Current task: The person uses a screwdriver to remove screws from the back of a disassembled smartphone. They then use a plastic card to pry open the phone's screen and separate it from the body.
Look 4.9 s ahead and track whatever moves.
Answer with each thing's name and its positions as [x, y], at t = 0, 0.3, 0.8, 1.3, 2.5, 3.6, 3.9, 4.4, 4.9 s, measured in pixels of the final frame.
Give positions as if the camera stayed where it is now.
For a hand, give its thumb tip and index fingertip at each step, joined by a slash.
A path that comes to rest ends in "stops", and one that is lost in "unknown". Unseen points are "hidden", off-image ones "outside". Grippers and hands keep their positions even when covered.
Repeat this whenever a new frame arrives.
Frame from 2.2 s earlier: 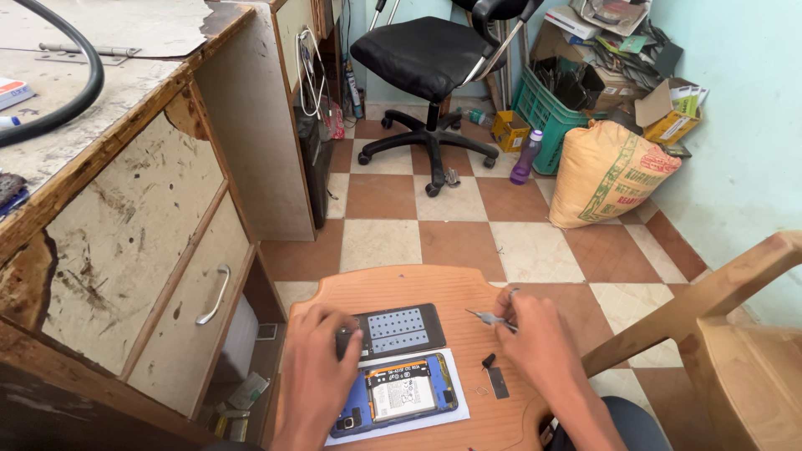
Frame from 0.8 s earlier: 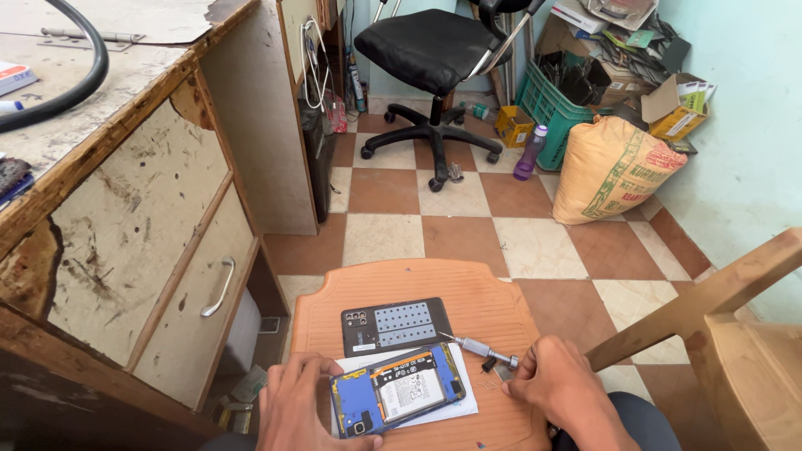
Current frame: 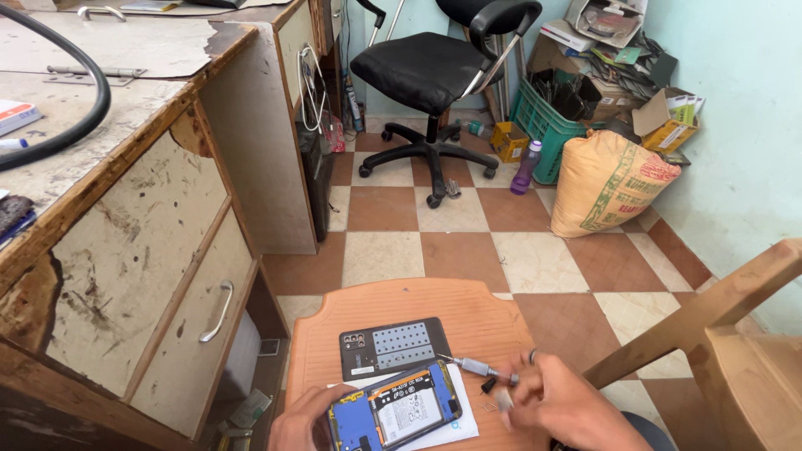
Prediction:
blue smartphone with back removed: [395, 411] [398, 408] [405, 377] [389, 391] [360, 370] [367, 368] [374, 377] [376, 375] [376, 370]
thin metal pry blade: [504, 400] hidden hidden hidden [404, 393] [414, 393] [422, 411] [416, 409] [409, 408]
left hand: [351, 422]/[349, 382] [339, 421]/[356, 379] [392, 410]/[385, 370] [338, 376]/[423, 372] [380, 379]/[330, 336] [393, 377]/[337, 331] [398, 390]/[346, 328] [401, 389]/[353, 325] [394, 389]/[363, 327]
right hand: [505, 416]/[506, 381] [458, 359]/[462, 357] [449, 334]/[442, 339] [431, 352]/[432, 350] [410, 398]/[402, 391] [424, 397]/[421, 391] [423, 415]/[429, 422] [424, 412]/[439, 418] [411, 413]/[420, 427]

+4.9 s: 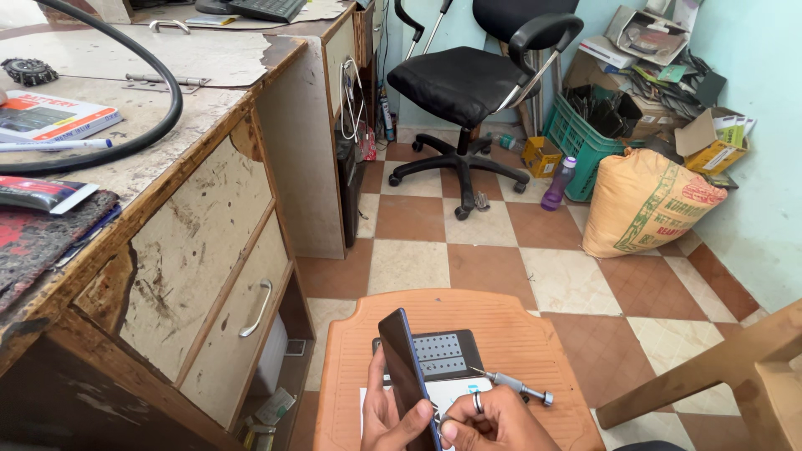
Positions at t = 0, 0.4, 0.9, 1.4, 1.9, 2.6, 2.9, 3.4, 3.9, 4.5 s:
blue smartphone with back removed: [409, 381] [412, 383] [410, 380] [412, 377] [419, 375] [441, 390] [445, 390] [424, 378] stops
thin metal pry blade: [440, 422] [441, 422] [443, 422] [484, 435] hidden hidden hidden [494, 444] stops
left hand: [427, 401]/[395, 337] [430, 406]/[398, 336] [426, 397]/[394, 335] [433, 400]/[385, 329] [439, 408]/[384, 330] [450, 428]/[411, 333] [449, 429]/[416, 335] [440, 407]/[388, 330] [437, 408]/[389, 331] [432, 409]/[390, 333]
right hand: [442, 427]/[450, 442] [448, 434]/[458, 447] [448, 416]/[451, 437] [482, 406]/[483, 397] [468, 408]/[467, 404] [477, 436]/[487, 435] [474, 425]/[494, 435] [468, 413]/[462, 396] [481, 411]/[465, 400] [474, 360]/[470, 345]

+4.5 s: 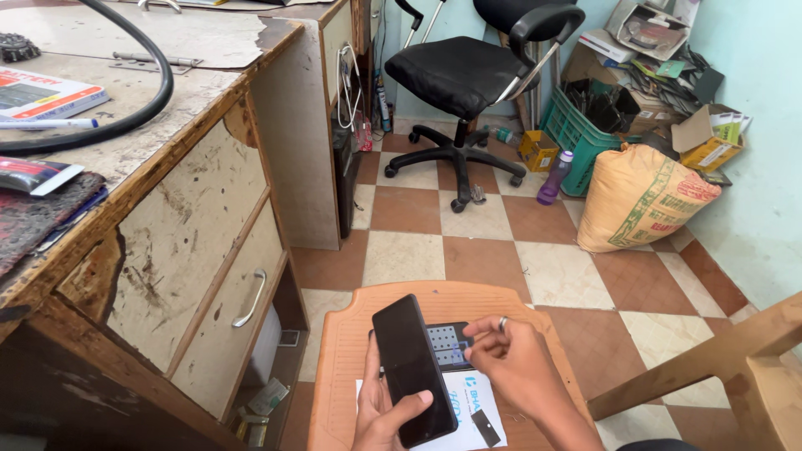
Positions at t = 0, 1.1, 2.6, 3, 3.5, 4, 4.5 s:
blue smartphone with back removed: [414, 370] [429, 385] [411, 374] [401, 366] [399, 367] [402, 368] [407, 369]
left hand: [427, 399]/[385, 323] [433, 423]/[408, 330] [417, 382]/[385, 322] [408, 375]/[370, 320] [408, 374]/[364, 320] [412, 376]/[365, 320] [418, 377]/[374, 319]
right hand: [469, 351]/[466, 336] [475, 438]/[438, 350] [448, 407]/[418, 360] [437, 391]/[422, 358] [441, 389]/[423, 356] [446, 390]/[432, 345] [446, 385]/[436, 341]

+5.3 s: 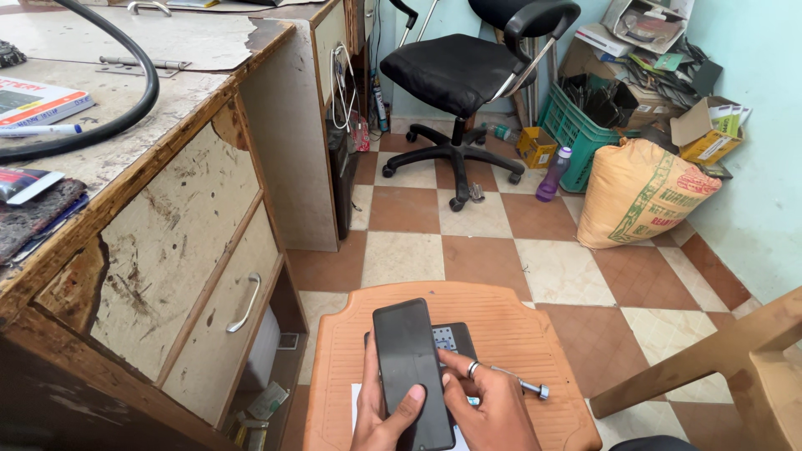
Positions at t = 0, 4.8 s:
right hand: [447, 376]/[439, 349] [250, 186]/[249, 171]

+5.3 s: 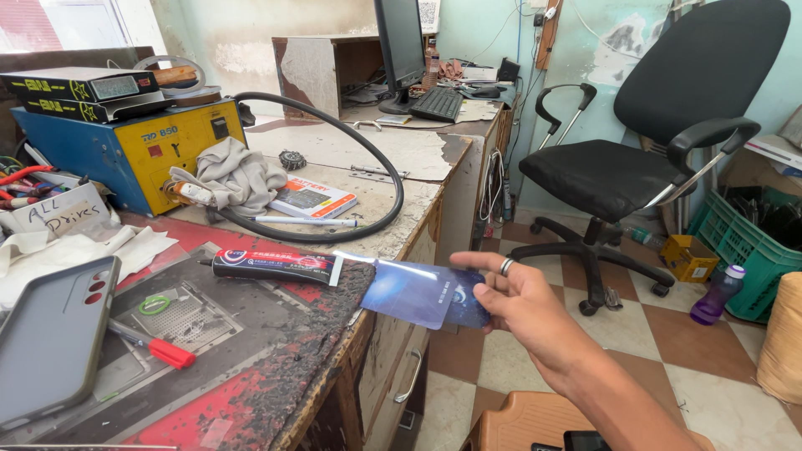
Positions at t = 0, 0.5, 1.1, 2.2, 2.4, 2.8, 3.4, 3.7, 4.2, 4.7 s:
blue galaxy-print plastic card: [459, 298] [551, 291] outside outside outside outside [662, 432] [677, 430] [650, 438] [647, 438]
right hand: [475, 284]/[455, 263] [614, 286]/[606, 247] [615, 432]/[614, 418] outside outside outside outside outside outside outside

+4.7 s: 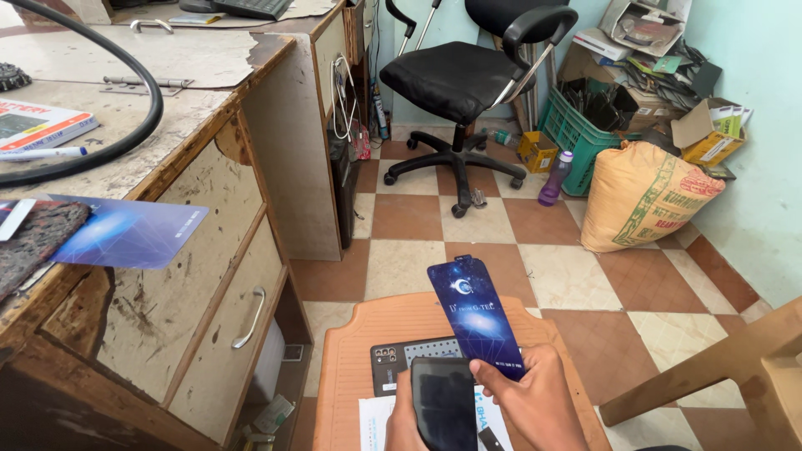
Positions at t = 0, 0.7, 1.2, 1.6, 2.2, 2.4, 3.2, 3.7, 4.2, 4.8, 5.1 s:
blue smartphone with back removed: [445, 406] [449, 406] [454, 408] [463, 417] [462, 419] [475, 437] [470, 414] [459, 408] [479, 414] [481, 415] [481, 420]
blue galaxy-print plastic card: [476, 318] [474, 328] [456, 350] [437, 348] [432, 345] [417, 338] [473, 316] [475, 317] [472, 309] [469, 330] [456, 359]
left hand: [460, 401]/[438, 360] [456, 398]/[444, 366] [460, 410]/[443, 368] [467, 404]/[457, 381] [465, 408]/[452, 381] [473, 415]/[461, 381] [454, 406]/[448, 379] [453, 405]/[441, 377] [462, 407]/[454, 383] [466, 409]/[459, 390] [471, 412]/[464, 395]
right hand: [472, 364]/[484, 386] [477, 367]/[506, 380] [483, 371]/[495, 376] [469, 376]/[490, 380] [452, 374]/[472, 369] [442, 373]/[452, 363] [475, 363]/[478, 370] [475, 360]/[470, 364] [467, 361]/[462, 356] [472, 370]/[471, 363] [469, 381]/[469, 356]

